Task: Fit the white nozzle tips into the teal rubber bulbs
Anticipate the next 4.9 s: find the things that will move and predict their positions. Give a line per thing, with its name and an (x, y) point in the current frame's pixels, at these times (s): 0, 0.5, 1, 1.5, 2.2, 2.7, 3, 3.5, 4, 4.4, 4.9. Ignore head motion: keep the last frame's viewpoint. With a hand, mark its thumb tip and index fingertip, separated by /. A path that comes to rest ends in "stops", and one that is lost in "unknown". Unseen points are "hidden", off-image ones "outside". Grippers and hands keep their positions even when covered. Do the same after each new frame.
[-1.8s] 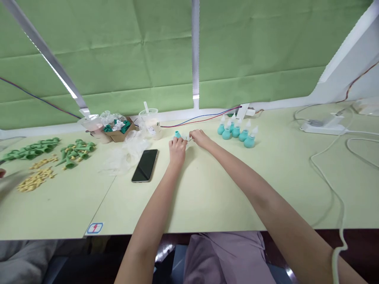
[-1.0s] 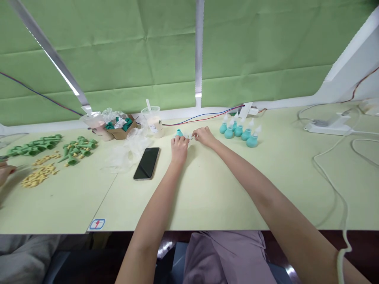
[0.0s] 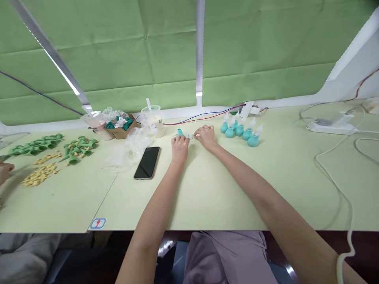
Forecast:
teal rubber bulb: hidden hidden hidden hidden hidden (177, 143) (176, 144) (176, 141) (190, 141) (197, 149) (200, 148)
left hand: (188, 141)/(189, 142) (188, 141)/(189, 142) (188, 141)/(189, 143) (188, 141)/(189, 143) (186, 136)/(185, 135) (179, 143)/(168, 141) (178, 143)/(173, 142) (179, 138)/(174, 137) (192, 142)/(191, 137) (198, 149)/(201, 145) (199, 149)/(203, 145)
right hand: (195, 135)/(194, 137) (195, 136)/(195, 137) (195, 136)/(195, 137) (195, 136)/(194, 137) (186, 138)/(183, 135) (194, 135)/(194, 134) (191, 138)/(190, 138) (191, 139)/(191, 138) (199, 133)/(197, 130) (205, 143)/(204, 144) (206, 141)/(206, 143)

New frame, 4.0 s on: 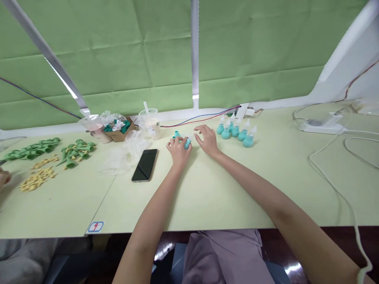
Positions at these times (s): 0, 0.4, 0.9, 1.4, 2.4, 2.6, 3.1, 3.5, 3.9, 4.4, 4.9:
teal rubber bulb: (187, 144) (194, 151) (197, 150) (183, 142) (190, 146) (196, 148) (195, 150) (194, 147) (183, 139) (175, 143) (175, 145)
white nozzle tip: (191, 137) (190, 138) (189, 138) (188, 138) (196, 142) (201, 147) (201, 148) (199, 145) (205, 136) (183, 141) (183, 143)
small clear nozzle cap: hidden (201, 147) (204, 144) (201, 139) (197, 136) hidden hidden hidden hidden hidden hidden
left hand: (189, 144)/(188, 139) (195, 151)/(197, 147) (196, 151)/(199, 147) (185, 141)/(184, 136) (191, 146)/(193, 141) (195, 149)/(196, 144) (199, 151)/(196, 150) (196, 148)/(191, 151) (186, 138)/(183, 138) (178, 141)/(175, 141) (178, 142)/(175, 142)
right hand: (196, 136)/(194, 133) (201, 145)/(201, 146) (203, 143)/(202, 145) (201, 138)/(201, 139) (196, 133)/(193, 139) (198, 142)/(196, 143) (200, 150)/(198, 147) (198, 146)/(197, 144) (204, 136)/(204, 132) (183, 141)/(181, 140) (183, 142)/(179, 138)

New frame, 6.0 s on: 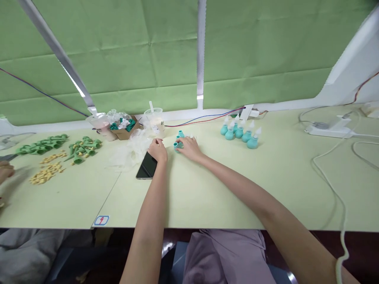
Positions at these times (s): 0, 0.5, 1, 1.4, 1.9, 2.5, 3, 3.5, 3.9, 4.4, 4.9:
teal rubber bulb with white nozzle: (230, 134) (230, 134) (230, 134) (228, 135) (200, 144) (195, 145) (168, 131) (173, 134) stops
translucent white nozzle cap: hidden hidden hidden hidden (209, 137) (218, 139) (212, 143) (212, 145) (211, 145) (204, 150) (203, 150)
left hand: (157, 140)/(162, 141) (161, 140)/(166, 142) (161, 140)/(166, 142) (166, 138)/(170, 141) (202, 146)/(201, 138) (200, 142)/(198, 140) (168, 125)/(166, 125) (174, 130)/(172, 129) (174, 126)/(170, 119) (205, 152)/(205, 149) (203, 151)/(202, 150)
right hand: (177, 148)/(176, 144) (179, 146)/(179, 143) (179, 144)/(180, 140) (224, 123)/(224, 117) (209, 138)/(208, 135) (215, 140)/(216, 137) (211, 145)/(210, 144) (210, 146)/(211, 145) (210, 146)/(211, 145) (206, 149)/(207, 148) (204, 149)/(203, 147)

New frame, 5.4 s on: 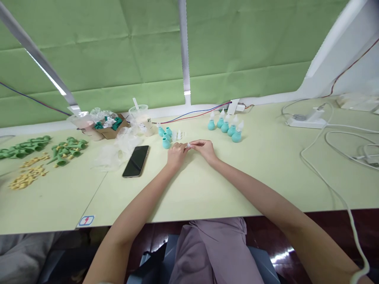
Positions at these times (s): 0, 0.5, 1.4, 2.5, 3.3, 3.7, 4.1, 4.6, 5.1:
left hand: (189, 147)/(188, 147) (188, 148)/(187, 148) (186, 147)/(187, 146) (181, 147)/(182, 148) (182, 144)/(180, 145) (165, 135)/(165, 132) (157, 137)/(158, 134) (155, 138)/(157, 136) (154, 139)/(155, 136)
right hand: (190, 146)/(191, 144) (191, 144)/(192, 144) (196, 137)/(196, 138) (185, 136)/(182, 135) (185, 148)/(179, 144) (181, 140)/(180, 139) (180, 139)/(180, 139) (180, 133)/(178, 132) (158, 127)/(155, 127)

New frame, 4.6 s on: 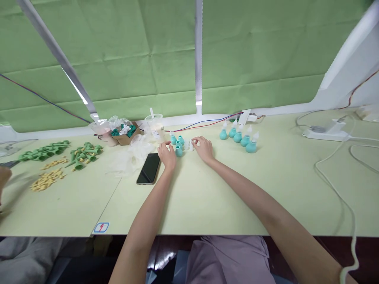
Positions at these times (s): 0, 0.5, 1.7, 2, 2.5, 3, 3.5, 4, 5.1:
teal rubber bulb with white nozzle: (174, 140) (172, 140) (199, 157) (200, 158) (199, 157) (188, 147) stops
left hand: (169, 145)/(171, 143) (167, 147)/(168, 143) (200, 159)/(199, 157) (200, 160)/(199, 158) (200, 157)/(199, 154) (191, 147)/(188, 143) (189, 146)/(186, 142) (190, 147)/(188, 143) (192, 145)/(191, 151)
right hand: (193, 141)/(191, 140) (171, 134)/(168, 135) (205, 154)/(204, 156) (204, 156)/(204, 157) (206, 149)/(206, 151) (203, 143)/(202, 145) (200, 144)/(199, 146) (201, 139)/(199, 141) (193, 139)/(192, 137)

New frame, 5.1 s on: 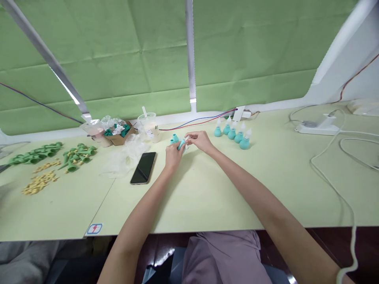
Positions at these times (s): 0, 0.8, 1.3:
teal rubber bulb with white nozzle: (181, 144) (157, 143) (159, 143)
left hand: (186, 143)/(185, 150) (159, 140)/(158, 140) (161, 140)/(160, 140)
right hand: (187, 138)/(186, 135) (181, 148)/(179, 147) (180, 148)/(177, 143)

